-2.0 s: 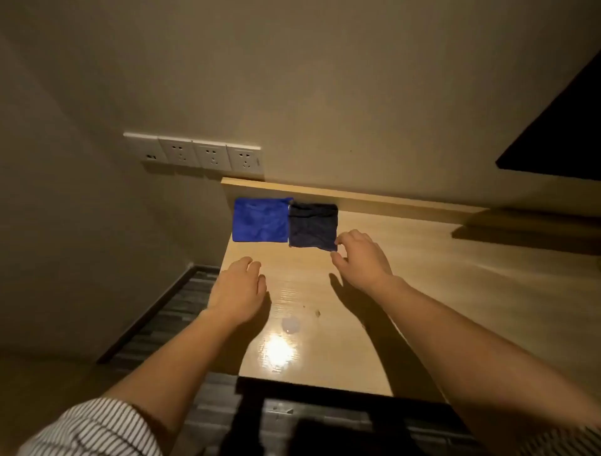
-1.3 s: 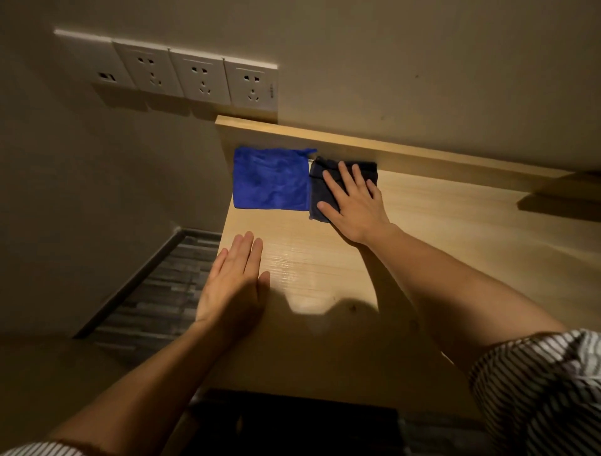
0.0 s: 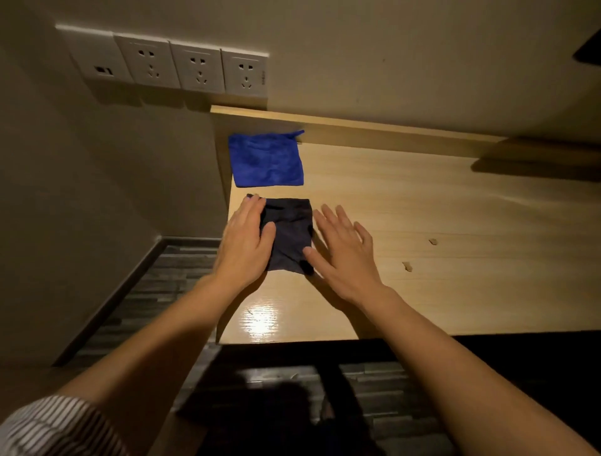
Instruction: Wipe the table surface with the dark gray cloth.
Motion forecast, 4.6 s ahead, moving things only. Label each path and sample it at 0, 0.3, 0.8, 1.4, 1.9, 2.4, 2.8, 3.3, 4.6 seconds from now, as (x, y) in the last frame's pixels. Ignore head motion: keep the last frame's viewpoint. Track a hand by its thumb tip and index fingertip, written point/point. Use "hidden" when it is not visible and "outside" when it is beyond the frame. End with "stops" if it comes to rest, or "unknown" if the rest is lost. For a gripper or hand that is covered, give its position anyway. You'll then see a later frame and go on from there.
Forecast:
dark gray cloth: (280, 234) (279, 232) (280, 245) (279, 299) (321, 319) (334, 198) (328, 197) (326, 188) (335, 340)
left hand: (269, 220)/(265, 200) (308, 228)/(293, 199) (311, 247)/(298, 213) (302, 295)/(284, 259) (314, 297)/(318, 295) (349, 197)/(342, 182) (283, 224)/(272, 198) (282, 228)/(271, 199) (283, 231)/(271, 204)
right hand: (307, 245)/(317, 209) (343, 290)/(369, 241) (343, 291)/(370, 243) (346, 292)/(371, 245) (348, 293)/(372, 245) (347, 290)/(371, 242) (337, 207)/(338, 185) (311, 198)/(306, 173) (326, 349)/(312, 328)

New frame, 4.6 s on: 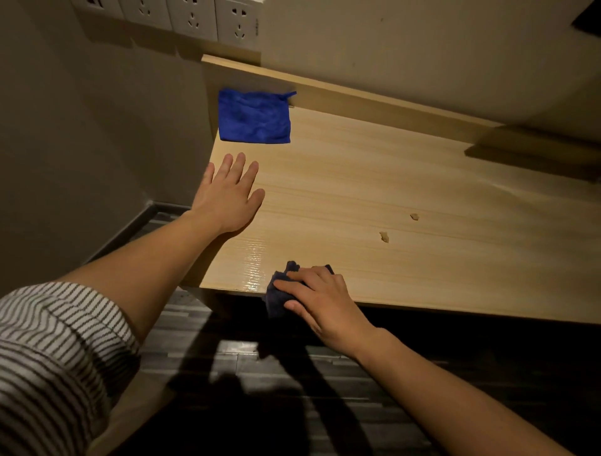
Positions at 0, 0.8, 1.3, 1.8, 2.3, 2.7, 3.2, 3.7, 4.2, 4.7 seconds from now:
dark gray cloth: (297, 291) (375, 142) (363, 130) (365, 172) (368, 238) (367, 292) (420, 213) (398, 138) (399, 147) (413, 207)
left hand: (261, 186)/(253, 160) (320, 197)/(308, 169) (321, 197)/(309, 170) (322, 196)/(309, 170) (321, 196)/(309, 170) (320, 204)/(310, 179) (362, 208)/(348, 181) stops
right hand: (287, 300)/(277, 282) (376, 135)/(370, 132) (355, 139)/(342, 126) (359, 182)/(341, 169) (363, 251)/(346, 231) (366, 302)/(344, 287) (434, 211)/(416, 200) (401, 139)/(391, 129) (395, 160)/(379, 145) (413, 217)/(391, 203)

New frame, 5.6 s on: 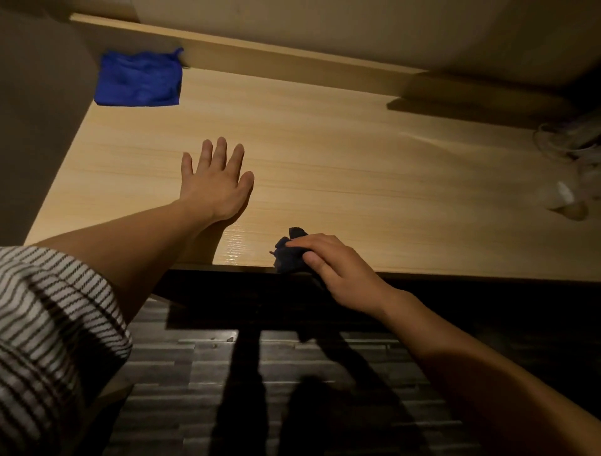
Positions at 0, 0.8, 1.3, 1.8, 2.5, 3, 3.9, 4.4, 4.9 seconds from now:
dark gray cloth: (298, 254) (349, 109) (346, 99) (353, 139) (357, 243) (386, 226) (388, 103) (393, 130) (405, 189)
left hand: (249, 169)/(237, 143) (312, 169)/(301, 142) (311, 171)/(298, 141) (314, 170)/(299, 141) (315, 172)/(302, 143) (355, 175)/(343, 147) (355, 176)/(341, 146) (356, 175)/(342, 145) (360, 175)/(344, 145)
right hand: (308, 253)/(290, 243) (355, 107)/(344, 101) (343, 112)/(332, 96) (348, 154)/(334, 137) (353, 260)/(335, 236) (396, 225)/(376, 212) (383, 117)/(372, 98) (386, 148)/(374, 128) (398, 207)/(385, 183)

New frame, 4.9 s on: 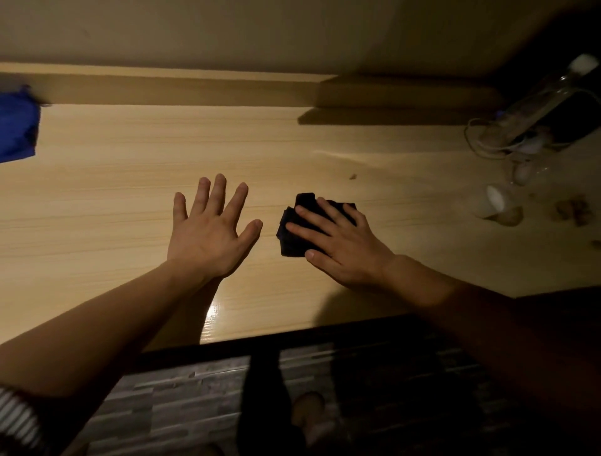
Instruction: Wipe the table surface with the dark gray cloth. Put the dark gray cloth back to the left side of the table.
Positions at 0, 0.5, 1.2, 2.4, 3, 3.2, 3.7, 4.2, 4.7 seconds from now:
dark gray cloth: (314, 226) (317, 300) (332, 144) (347, 206) (308, 336) (252, 338) (11, 289) (71, 168) (88, 124)
left hand: (259, 217)/(241, 180) (258, 219)/(242, 181) (281, 216)/(264, 180) (280, 212)/(264, 177) (256, 281)/(253, 259) (225, 323)/(250, 333) outside outside (3, 59)/(9, 83)
right hand: (308, 249)/(292, 221) (315, 328)/(294, 299) (342, 148)/(324, 134) (347, 220)/(327, 203) (326, 363)/(286, 339) (258, 381)/(230, 340) outside/(35, 245) (70, 100)/(62, 110) (91, 62)/(121, 95)

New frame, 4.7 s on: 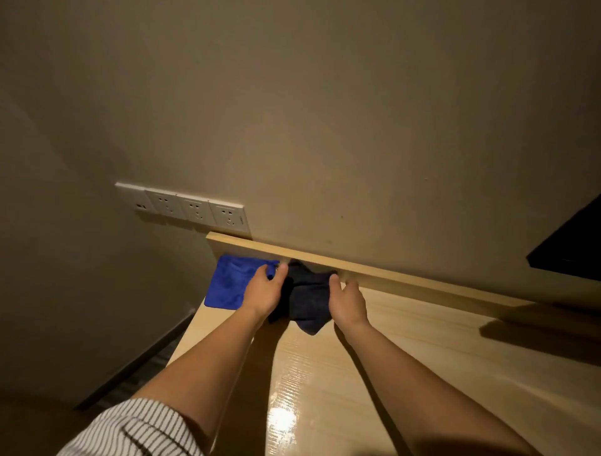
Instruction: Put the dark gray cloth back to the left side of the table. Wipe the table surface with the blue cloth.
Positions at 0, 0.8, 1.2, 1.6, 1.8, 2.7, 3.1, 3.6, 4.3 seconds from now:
blue cloth: (239, 283) (244, 280) (243, 285) (226, 319) (211, 351) outside (267, 350) (268, 361) (271, 373)
left hand: (286, 263)/(274, 265) (259, 296)/(264, 268) (258, 304)/(265, 277) (239, 346)/(251, 311) (222, 384)/(237, 342) outside (271, 363)/(281, 337) (233, 367)/(240, 334) (227, 369)/(233, 334)
right hand: (333, 271)/(336, 282) (254, 402)/(279, 351) (254, 404)/(278, 355) (257, 402)/(280, 356) (256, 402)/(279, 356) (266, 402)/(282, 363) (314, 411)/(317, 377) (262, 380)/(264, 350) (243, 394)/(246, 355)

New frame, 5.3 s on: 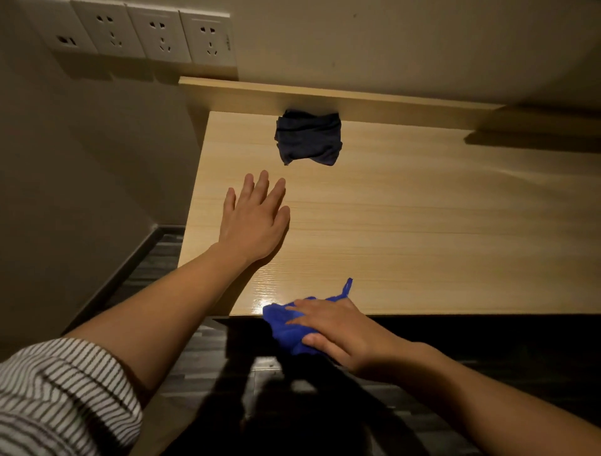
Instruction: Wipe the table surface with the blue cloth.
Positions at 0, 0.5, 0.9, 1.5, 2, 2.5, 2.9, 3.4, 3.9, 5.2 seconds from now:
blue cloth: (304, 324) (347, 177) (343, 183) (356, 264) (383, 303) (388, 150) (380, 135) (388, 172) (403, 244) (427, 140)
left hand: (284, 204)/(279, 177) (304, 210)/(294, 182) (304, 210)/(294, 183) (304, 208)/(294, 184) (346, 206)/(331, 183) (353, 209)/(333, 182) (351, 210)/(331, 183) (352, 209)/(331, 182) (353, 209)/(333, 182) (408, 201)/(386, 175)
right hand: (305, 330)/(290, 319) (340, 187)/(330, 172) (333, 201)/(319, 178) (351, 282)/(333, 255) (391, 309)/(365, 296) (389, 157)/(376, 145) (373, 150)/(359, 132) (384, 191)/(365, 172) (401, 263)/(381, 239) (428, 146)/(414, 140)

